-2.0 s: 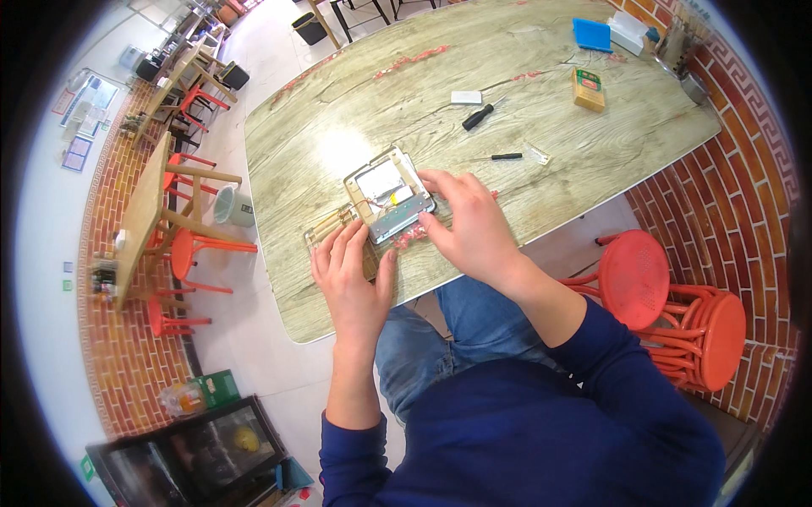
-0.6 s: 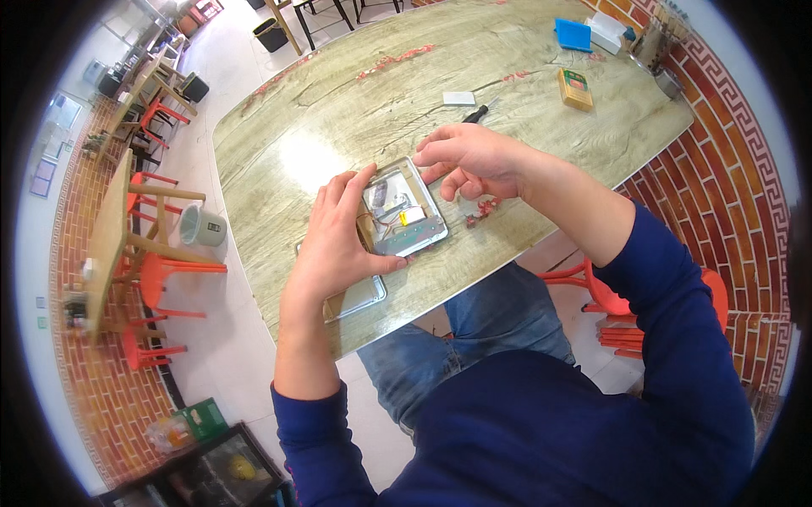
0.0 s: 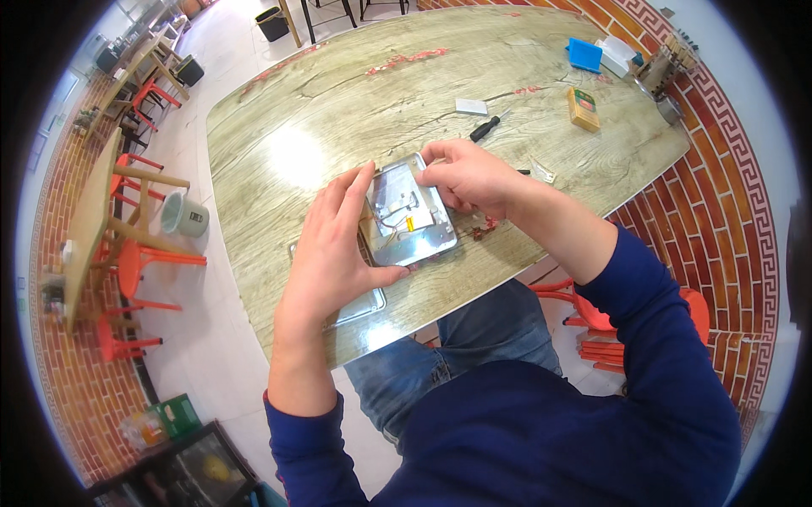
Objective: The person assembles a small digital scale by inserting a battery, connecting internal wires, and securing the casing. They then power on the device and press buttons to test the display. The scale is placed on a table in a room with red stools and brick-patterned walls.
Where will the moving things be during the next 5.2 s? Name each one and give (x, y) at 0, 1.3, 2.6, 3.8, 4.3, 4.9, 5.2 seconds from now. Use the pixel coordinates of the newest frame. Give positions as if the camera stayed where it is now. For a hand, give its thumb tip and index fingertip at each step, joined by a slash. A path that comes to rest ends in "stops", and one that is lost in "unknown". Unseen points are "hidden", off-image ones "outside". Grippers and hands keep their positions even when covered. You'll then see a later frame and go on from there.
small silver digital scale: (409, 212) (396, 201) (380, 205) (392, 209) (349, 228) (325, 235) (346, 209)
left hand: (396, 270)/(371, 168) (356, 210)/(352, 209) (338, 197)/(325, 182) (409, 250)/(375, 225) (356, 255)/(345, 251) (323, 258)/(311, 246) (334, 236)/(330, 222)
right hand: (414, 179)/(413, 177) (404, 165)/(393, 159) (402, 181)/(393, 157) (405, 174)/(386, 157) (341, 176)/(351, 180) (357, 206)/(349, 186) (370, 190)/(357, 164)

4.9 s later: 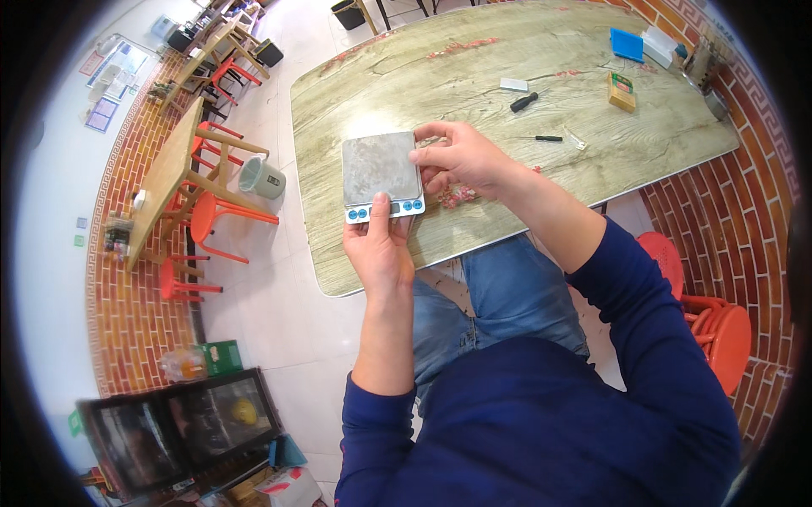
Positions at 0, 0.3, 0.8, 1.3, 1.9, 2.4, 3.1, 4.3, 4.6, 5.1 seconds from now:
small silver digital scale: (382, 176) (402, 159) (405, 156) (403, 156) (405, 151) (406, 148) (413, 140) (409, 132) stops
left hand: (377, 193)/(370, 185) (389, 178)/(388, 170) (368, 141)/(371, 133) (362, 143)/(367, 133) (366, 145)/(371, 123) (372, 146)/(373, 121) (375, 140)/(370, 116) (395, 172)/(386, 139) stops
right hand: (409, 154)/(406, 142) (421, 143)/(414, 126) (442, 170)/(419, 113) (440, 166)/(418, 120) (444, 157)/(424, 121) (443, 153)/(422, 113) (437, 123)/(433, 126) stops

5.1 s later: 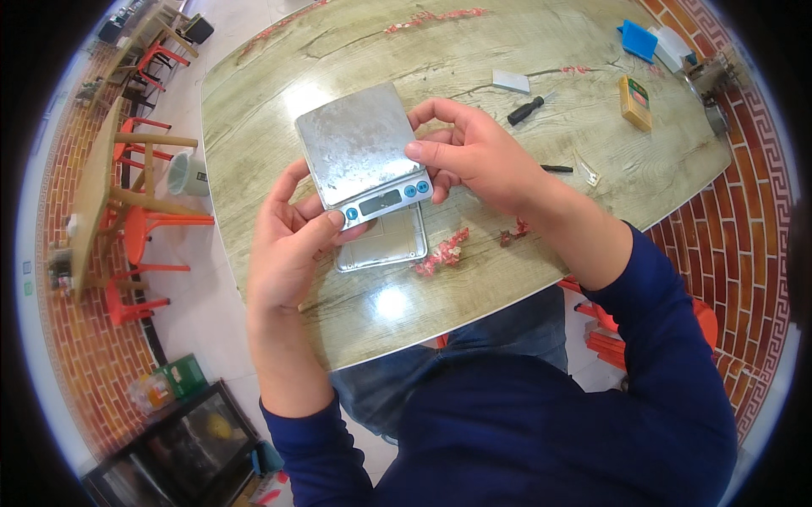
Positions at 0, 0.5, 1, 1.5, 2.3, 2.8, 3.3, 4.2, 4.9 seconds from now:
left hand: (341, 216)/(325, 160) (341, 215)/(325, 159) (341, 220)/(328, 159) (340, 221)/(326, 158) (348, 214)/(322, 158) (351, 214)/(329, 159) (359, 213)/(336, 158) (360, 215)/(338, 157) (351, 221)/(341, 155)
right hand: (406, 147)/(401, 138) (403, 151)/(398, 139) (409, 152)/(398, 134) (408, 157)/(395, 134) (419, 186)/(393, 132) (421, 179)/(393, 130) (423, 185)/(396, 131) (423, 181)/(401, 132) (425, 151)/(397, 123)

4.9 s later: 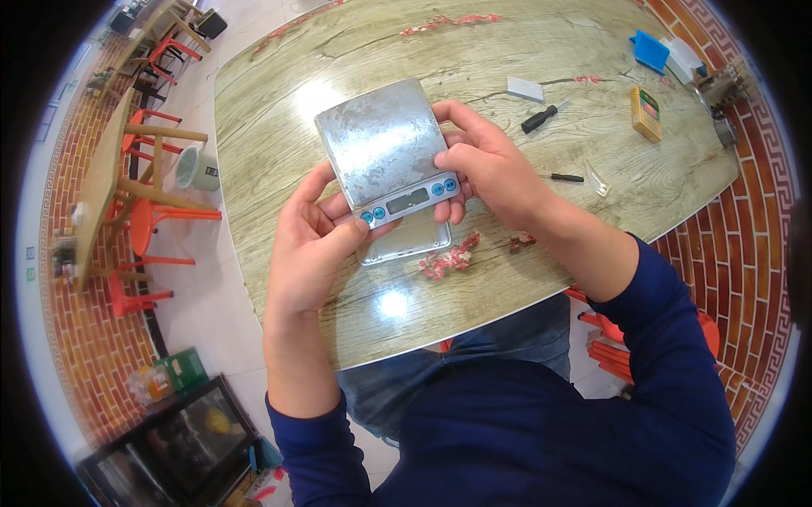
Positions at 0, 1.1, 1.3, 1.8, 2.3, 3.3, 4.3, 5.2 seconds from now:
left hand: (363, 222)/(355, 156) (373, 207)/(359, 166) (371, 195)/(353, 159) (397, 197)/(371, 163) (397, 200)/(374, 163) (399, 206)/(381, 172) (396, 203)/(379, 173) (388, 196)/(381, 170)
right hand: (439, 156)/(412, 126) (431, 166)/(417, 131) (420, 190)/(422, 145) (425, 189)/(410, 169) (427, 169)/(418, 160) (432, 174)/(426, 167) (431, 177)/(425, 174) (440, 168)/(420, 166)

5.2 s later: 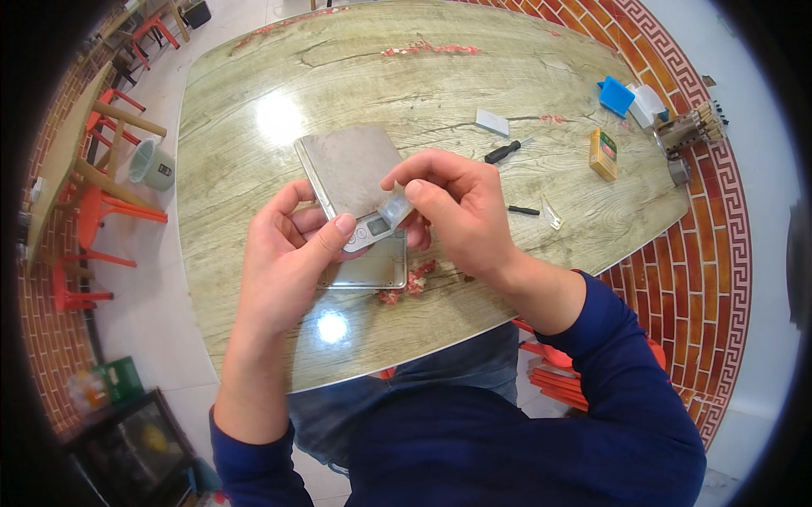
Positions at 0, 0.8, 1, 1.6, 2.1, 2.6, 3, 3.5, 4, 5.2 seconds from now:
small silver digital scale: (354, 183) (359, 170) (361, 166) (360, 164) (378, 162) (378, 161) (379, 159) (379, 158) (370, 162) (364, 166)
left hand: (350, 214)/(343, 187) (322, 209)/(331, 177) (335, 218)/(337, 174) (333, 218)/(340, 181) (349, 224)/(353, 180) (349, 226)/(353, 180) (348, 230)/(353, 178) (346, 231)/(349, 178) (333, 223)/(336, 175) (338, 232)/(336, 177)
right hand: (405, 190)/(385, 187) (404, 162)/(399, 131) (407, 159)/(403, 126) (376, 258)/(369, 244) (388, 253)/(367, 242) (388, 257)/(371, 237) (390, 263)/(373, 243) (385, 259)/(377, 244) (421, 133)/(418, 111) (400, 146)/(390, 133)

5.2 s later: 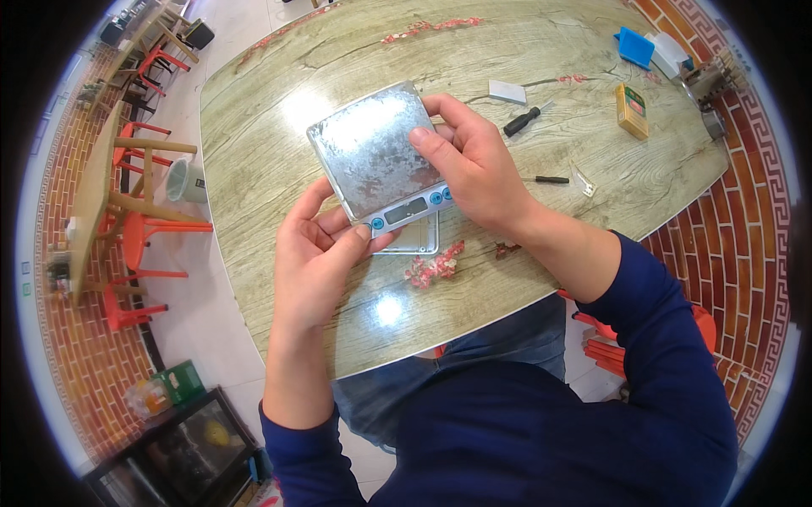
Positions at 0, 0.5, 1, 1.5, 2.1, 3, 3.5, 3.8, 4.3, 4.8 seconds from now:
left hand: (363, 224)/(357, 172) (362, 230)/(356, 175) (361, 232)/(359, 172) (369, 235)/(357, 171) (368, 229)/(352, 174) (368, 226)/(352, 173) (353, 222)/(337, 170) stops
right hand: (410, 133)/(400, 121) (406, 137)/(394, 123) (412, 130)/(400, 122) (414, 129)/(400, 118) (411, 130)/(399, 121) (412, 131)/(399, 122) (435, 172)/(390, 111) (441, 183)/(393, 111) stops

